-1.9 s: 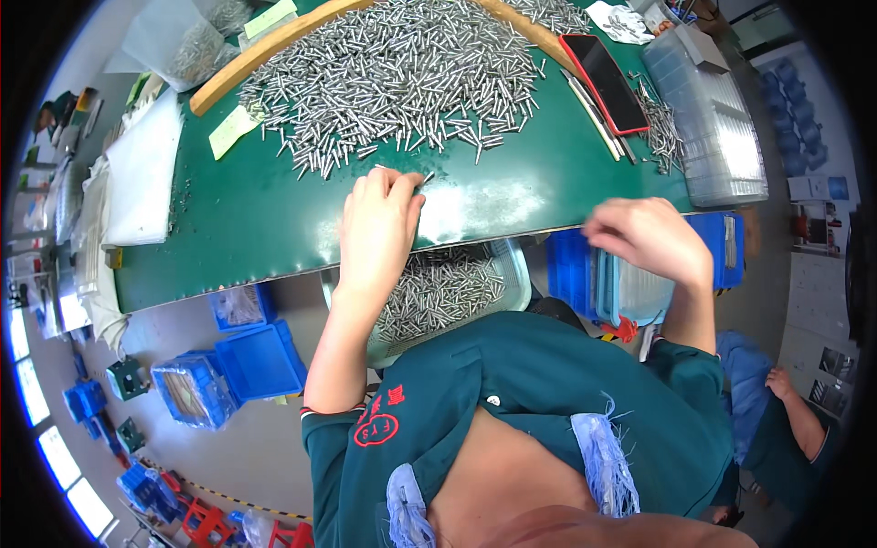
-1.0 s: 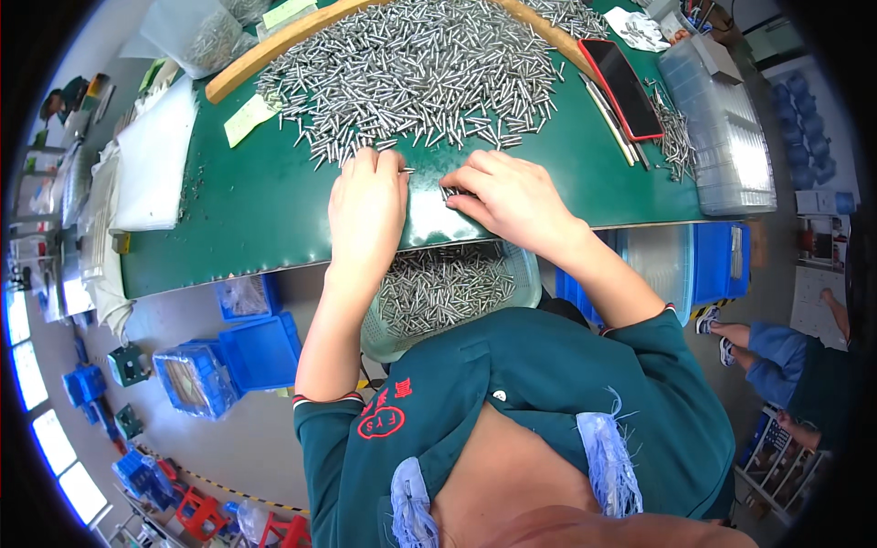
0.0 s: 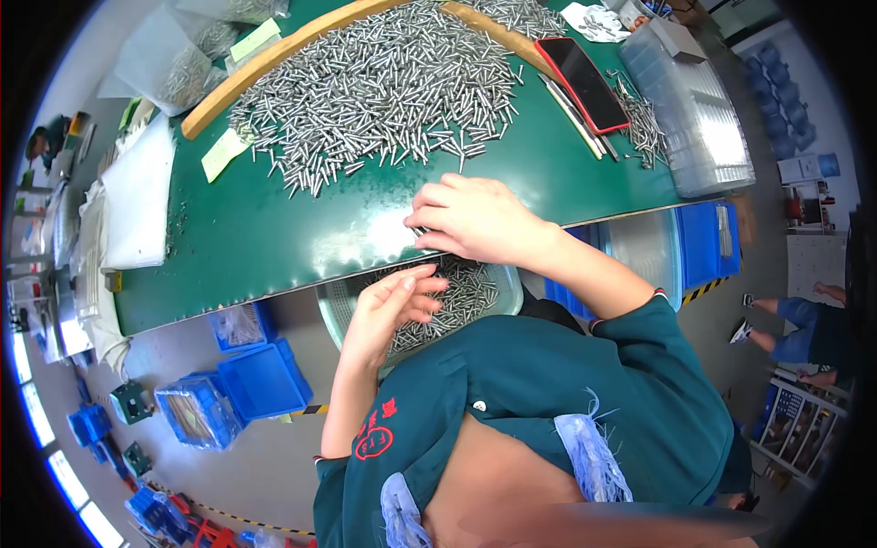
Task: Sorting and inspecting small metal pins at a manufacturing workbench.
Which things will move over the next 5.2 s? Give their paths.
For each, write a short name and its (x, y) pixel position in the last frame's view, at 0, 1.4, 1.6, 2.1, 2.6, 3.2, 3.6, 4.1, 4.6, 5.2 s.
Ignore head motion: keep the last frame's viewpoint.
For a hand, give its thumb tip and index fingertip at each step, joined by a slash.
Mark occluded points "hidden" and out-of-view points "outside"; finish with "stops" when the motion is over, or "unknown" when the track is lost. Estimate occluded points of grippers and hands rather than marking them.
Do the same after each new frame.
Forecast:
small bunch of metal pins: (419, 229) (429, 268) (429, 265) (425, 264) (427, 267) (424, 266) (419, 268) (438, 283) hidden hidden
left hand: (410, 275)/(431, 268) (429, 274)/(437, 275) (429, 273)/(438, 276) (426, 269)/(435, 269) (429, 274)/(434, 276) (429, 269)/(434, 269) (434, 273)/(428, 274) (371, 273)/(381, 259) (398, 190)/(391, 182) (225, 196)/(216, 187)
right hand: (424, 244)/(415, 224) (447, 270)/(412, 244) (446, 267)/(410, 245) (445, 261)/(415, 239) (441, 264)/(411, 239) (443, 250)/(412, 230) (430, 260)/(403, 231) (430, 271)/(405, 261) (467, 188)/(459, 192) (491, 144)/(497, 94)

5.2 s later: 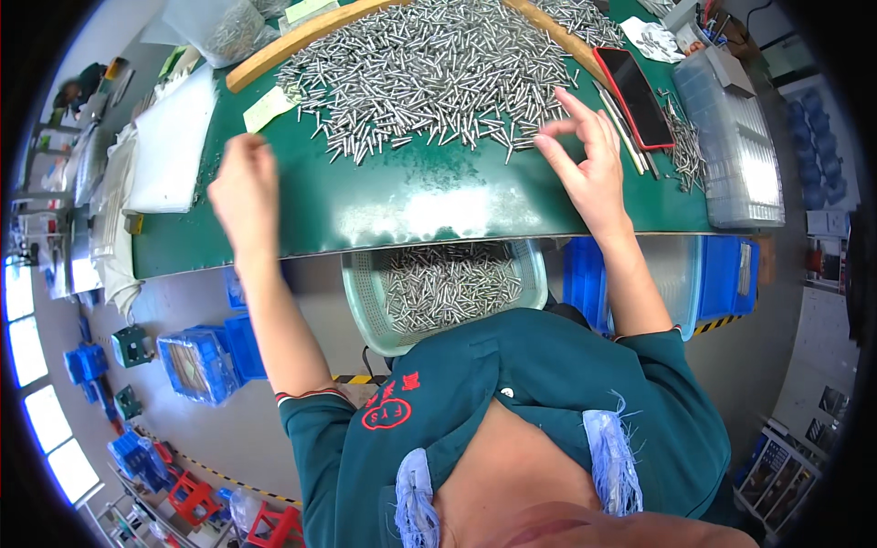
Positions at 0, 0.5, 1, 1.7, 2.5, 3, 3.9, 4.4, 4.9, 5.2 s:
small bunch of metal pins: hidden hidden hidden (460, 167) (464, 197) (454, 195) (460, 202) (465, 228) (471, 240) (467, 242)
left hand: (263, 151)/(255, 141) (386, 153)/(382, 142) (446, 163)/(426, 153) (442, 175)/(442, 159) (455, 206)/(452, 183) (440, 213)/(432, 199) (440, 230)/(441, 214) (454, 235)/(480, 248) (466, 243)/(485, 250) (465, 246)/(482, 248)
right hand: (540, 140)/(554, 92) (493, 157)/(486, 140) (480, 167)/(477, 151) (494, 174)/(490, 165) (483, 192)/(480, 180) (477, 204)/(470, 186) (458, 214)/(453, 189) (475, 239)/(466, 222) (485, 245)/(460, 217) (482, 247)/(457, 207)

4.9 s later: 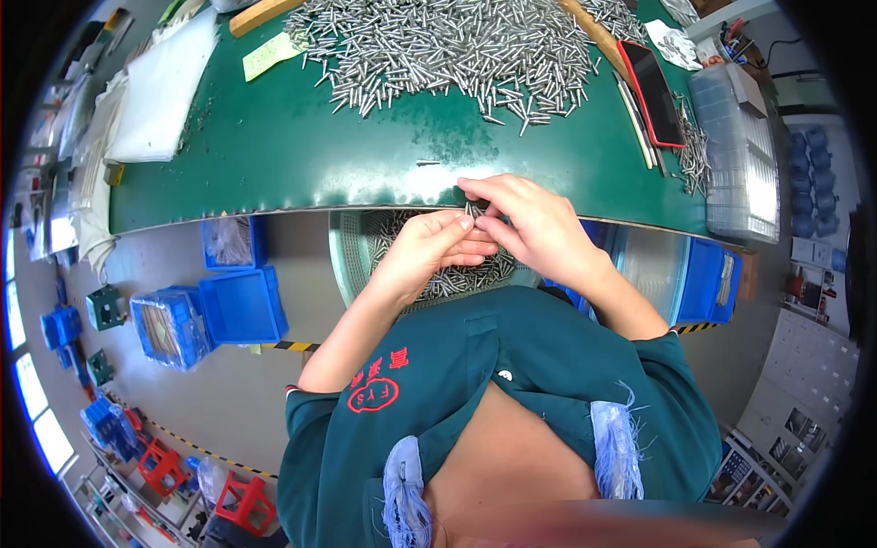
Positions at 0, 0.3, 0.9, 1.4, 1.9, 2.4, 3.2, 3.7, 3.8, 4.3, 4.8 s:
small bunch of metal pins: (473, 211) (470, 212) (470, 202) (485, 239) hidden hidden hidden hidden hidden hidden hidden
small bunch of metal pins: hidden hidden hidden hidden hidden (481, 138) (460, 164) (465, 157) (469, 156) (462, 165) (470, 160)
left hand: (467, 213)/(484, 223) (467, 215)/(482, 221) (468, 212)/(471, 211) (417, 175)/(420, 159) (457, 127)/(459, 112) (432, 138)/(442, 123) (405, 103)/(409, 91) (431, 163)/(440, 137) (425, 148)/(432, 122) (437, 173)/(444, 161) (451, 177)/(451, 160)
right hand: (488, 218)/(466, 185) (486, 218)/(465, 174) (479, 208)/(461, 182) (486, 230)/(474, 227) (497, 167)/(489, 152) (501, 154)/(496, 142) (467, 175)/(468, 156) (469, 170)/(474, 151) (467, 170)/(471, 145) (470, 184)/(473, 150) (482, 171)/(473, 147)

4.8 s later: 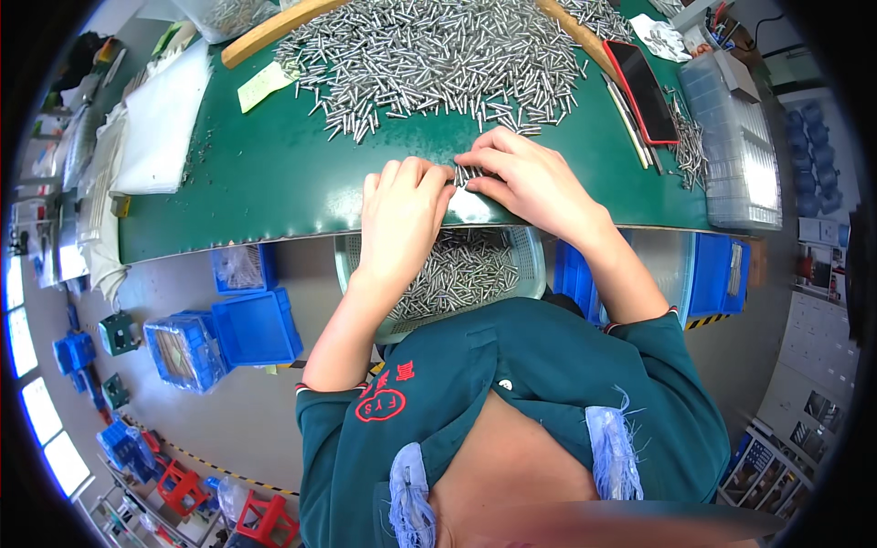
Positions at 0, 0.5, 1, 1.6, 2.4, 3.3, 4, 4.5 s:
small bunch of metal pins: (466, 175) (463, 178) (459, 188) (458, 190) (469, 190) (466, 185) (465, 193) (468, 207)
left hand: (448, 193)/(446, 177) (438, 185)/(441, 167) (434, 208)/(439, 184) (427, 229)/(424, 210) (470, 201)/(466, 168) (446, 202)/(442, 180) (443, 216)/(444, 202) (465, 228)/(490, 235)
right hand: (478, 185)/(467, 162) (471, 196)/(471, 164) (474, 211)/(466, 173) (455, 209)/(453, 174) (502, 124)/(503, 116) (495, 201)/(488, 174) (469, 206)/(467, 181) (486, 242)/(476, 225)

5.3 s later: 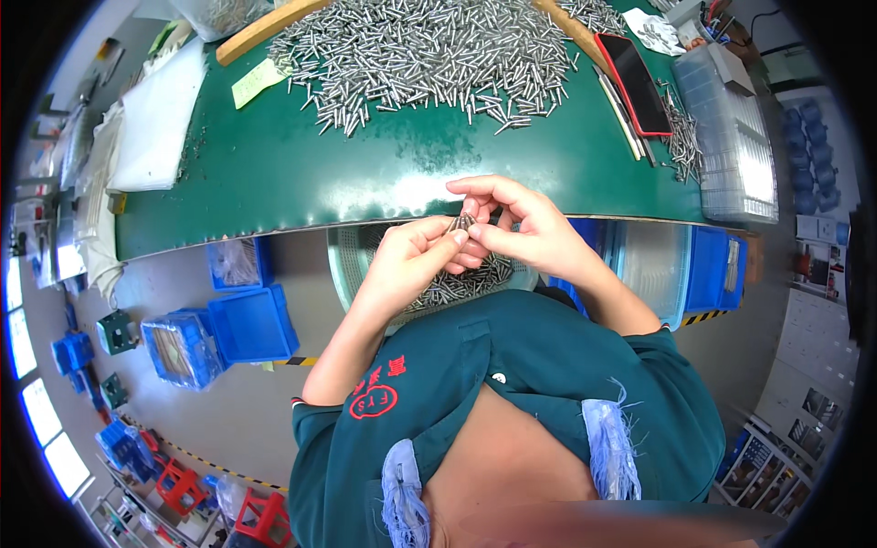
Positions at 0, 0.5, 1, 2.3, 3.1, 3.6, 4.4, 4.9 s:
left hand: (459, 232)/(476, 234) (458, 229)/(475, 231) (458, 229)/(465, 225) (343, 314)/(307, 283) (345, 298)/(313, 268) (356, 293)/(329, 259) (425, 60)/(416, 52) (361, 61)/(355, 60)
right hand: (475, 232)/(449, 188) (477, 226)/(451, 192) (460, 217)/(447, 206) (540, 238)/(534, 216) (519, 236)/(531, 228) (527, 244)/(543, 237) (542, 48)/(551, 21) (540, 50)/(550, 19)

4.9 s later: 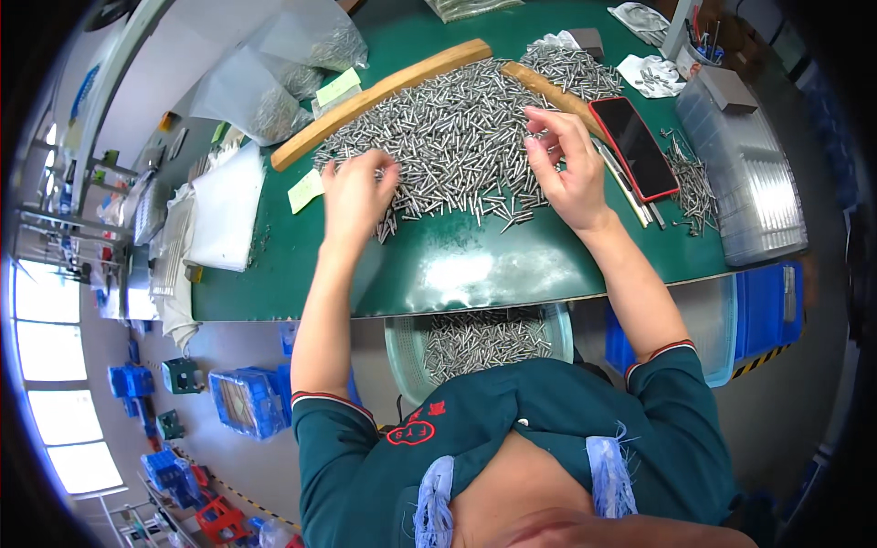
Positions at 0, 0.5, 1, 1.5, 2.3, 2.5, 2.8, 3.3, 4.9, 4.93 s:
left hand: (388, 171)/(384, 170) (270, 227)/(267, 217) (457, 194)/(448, 164) (454, 251)/(454, 221) (389, 147)/(398, 145) (405, 140)/(406, 134) (409, 135)/(406, 128) (438, 153)/(437, 150) (286, 266)/(270, 251) (290, 276)/(274, 260)
right hand: (526, 143)/(525, 112) (520, 145)/(521, 113) (483, 216)/(479, 163) (478, 247)/(470, 214) (493, 175)/(490, 157) (491, 174)/(487, 158) (493, 170)/(488, 153) (484, 185)/(484, 162) (517, 159)/(520, 137) (520, 159)/(524, 137)

